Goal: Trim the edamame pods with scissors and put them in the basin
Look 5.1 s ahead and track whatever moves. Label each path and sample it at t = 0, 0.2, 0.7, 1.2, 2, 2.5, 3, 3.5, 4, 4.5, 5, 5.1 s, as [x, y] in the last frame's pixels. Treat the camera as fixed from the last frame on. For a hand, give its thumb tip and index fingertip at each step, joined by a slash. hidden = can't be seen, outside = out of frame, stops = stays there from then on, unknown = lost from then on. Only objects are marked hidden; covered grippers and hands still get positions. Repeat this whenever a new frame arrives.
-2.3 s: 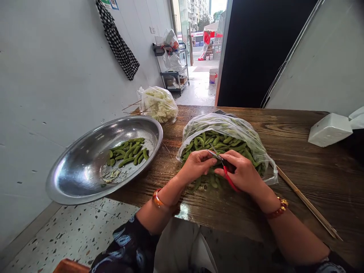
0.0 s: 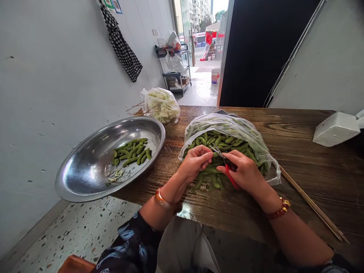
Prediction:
red-handled scissors: [226, 162] [226, 164] [233, 158] [242, 154] [232, 158] [226, 164] [224, 165] [230, 159] [231, 160] [227, 165] [232, 160] [232, 160]
green edamame pod: [213, 154] [212, 154] [195, 153] hidden hidden hidden hidden hidden hidden hidden hidden hidden
green edamame pod: hidden hidden hidden hidden [217, 151] [208, 155] [210, 158] [212, 149] [218, 152] [211, 152] [199, 152] hidden
left hand: [216, 153]/[211, 156] [214, 152]/[211, 154] [200, 141]/[197, 148] [215, 158]/[217, 153] [219, 155]/[214, 158] [219, 157]/[220, 158] [221, 160]/[222, 163] [206, 145]/[203, 148] [213, 151]/[211, 153] [208, 147]/[206, 150] [204, 145]/[201, 150] [209, 154]/[208, 155]
right hand: [218, 168]/[218, 157] [218, 168]/[219, 158] [224, 160]/[225, 150] [231, 153]/[233, 144] [223, 163]/[224, 150] [217, 171]/[217, 158] [218, 172]/[216, 161] [220, 164]/[221, 152] [219, 165]/[222, 153] [218, 168]/[219, 159] [222, 162]/[223, 154] [222, 161]/[223, 152]

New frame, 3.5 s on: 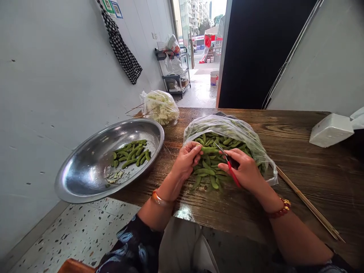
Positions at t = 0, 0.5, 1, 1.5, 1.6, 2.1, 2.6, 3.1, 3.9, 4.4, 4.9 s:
green edamame pod: [210, 150] [216, 153] [209, 154] [197, 154] hidden hidden hidden hidden hidden hidden hidden
green edamame pod: hidden hidden hidden hidden hidden [213, 156] [206, 158] [204, 158] [210, 155] stops
left hand: [204, 147]/[201, 149] [211, 152]/[209, 154] [206, 148]/[204, 151] [202, 147]/[199, 151] [207, 155]/[207, 156] [208, 155]/[209, 153] [218, 161]/[217, 161] [215, 161]/[215, 161] [208, 151]/[203, 151] [213, 154]/[208, 155] [210, 151]/[206, 154]
right hand: [218, 165]/[219, 154] [217, 166]/[219, 154] [216, 169]/[217, 161] [219, 163]/[221, 155] [220, 162]/[221, 154] [220, 164]/[221, 154] [214, 171]/[216, 158] [216, 171]/[216, 162] [216, 169]/[217, 156] [216, 168]/[217, 158] [216, 169]/[217, 160]

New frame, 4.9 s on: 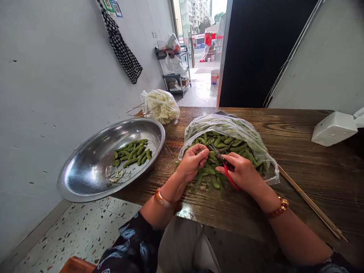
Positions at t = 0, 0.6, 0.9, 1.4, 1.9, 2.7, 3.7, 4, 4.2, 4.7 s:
red-handled scissors: [225, 163] [224, 164] [228, 161] [234, 158] [232, 158] [226, 163] [225, 165] [228, 159] stops
green edamame pod: [212, 155] [211, 155] [191, 157] hidden hidden hidden hidden hidden hidden hidden
left hand: [211, 150]/[207, 153] [211, 150]/[208, 153] [196, 141]/[192, 149] [202, 148]/[203, 147] [208, 154]/[206, 155] [217, 158]/[216, 155] [215, 155]/[212, 159] [204, 145]/[201, 147] [207, 147]/[204, 148] [211, 149]/[209, 151]
right hand: [217, 168]/[218, 160] [216, 167]/[217, 160] [219, 160]/[220, 154] [225, 158]/[225, 151] [223, 160]/[223, 151] [217, 168]/[218, 157] [217, 170]/[217, 163] [219, 166]/[221, 153] stops

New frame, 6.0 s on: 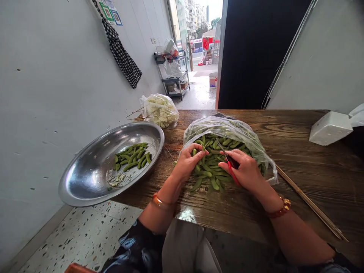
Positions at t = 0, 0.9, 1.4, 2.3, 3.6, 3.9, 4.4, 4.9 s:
red-handled scissors: [228, 159] [223, 166] [223, 167] [228, 163] [233, 164] [235, 160] stops
green edamame pod: hidden [204, 159] [204, 159] [205, 150] [204, 157] [153, 137] hidden hidden
left hand: [207, 153]/[205, 153] [218, 161]/[216, 161] [217, 162]/[215, 163] [201, 147]/[198, 150] [201, 146]/[200, 154] [162, 134]/[160, 137] [161, 154]/[162, 154] [209, 178]/[213, 178]
right hand: [219, 164]/[220, 154] [213, 172]/[214, 158] [214, 173]/[214, 161] [218, 169]/[218, 156] [222, 161]/[223, 152] [226, 161]/[226, 151] stops

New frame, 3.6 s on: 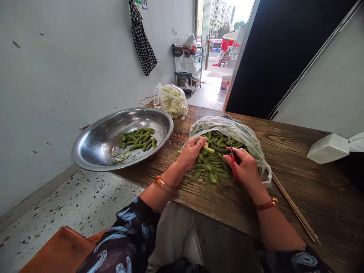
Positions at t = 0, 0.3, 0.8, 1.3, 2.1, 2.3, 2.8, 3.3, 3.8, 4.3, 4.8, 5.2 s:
green edamame pod: [209, 149] [168, 120] hidden hidden hidden hidden hidden hidden hidden hidden hidden hidden
green edamame pod: hidden hidden hidden hidden [223, 144] [220, 144] [221, 152] [217, 150] [214, 151] [213, 151] [214, 152] [218, 154]
left hand: [209, 138]/[206, 146] [177, 119]/[174, 121] [172, 137]/[173, 137] [208, 170]/[212, 171] [222, 140]/[221, 145] [219, 141]/[219, 143] [222, 149]/[222, 150] [222, 150]/[223, 152] [224, 154]/[224, 155] [222, 155]/[220, 158] [223, 156]/[221, 159] [223, 152]/[220, 153]
right hand: [224, 156]/[226, 149] [228, 156]/[229, 149] [229, 156]/[231, 149] [230, 154]/[231, 147] [225, 155]/[225, 149] [221, 160]/[222, 151] [220, 161]/[222, 152] [218, 163]/[220, 151] [218, 164]/[220, 155] [219, 164]/[220, 156] [219, 165]/[220, 157] [220, 162]/[222, 156]

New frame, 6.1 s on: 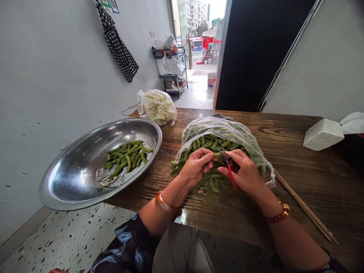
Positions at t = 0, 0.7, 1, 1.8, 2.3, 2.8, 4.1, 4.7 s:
green edamame pod: [217, 155] [212, 155] [199, 156] hidden hidden hidden hidden hidden
green edamame pod: hidden hidden hidden [213, 160] [212, 158] [211, 160] [212, 150] [214, 154]
left hand: [216, 155]/[212, 156] [211, 151]/[210, 152] [203, 147]/[201, 152] [209, 154]/[211, 149] [216, 154]/[215, 156] [223, 162]/[225, 163] [208, 149]/[203, 148] [209, 150]/[206, 150]
right hand: [219, 168]/[221, 154] [217, 170]/[218, 163] [219, 168]/[220, 158] [217, 170]/[217, 164] [219, 167]/[220, 156] [216, 173]/[217, 161] [220, 167]/[221, 156] [219, 169]/[220, 162]

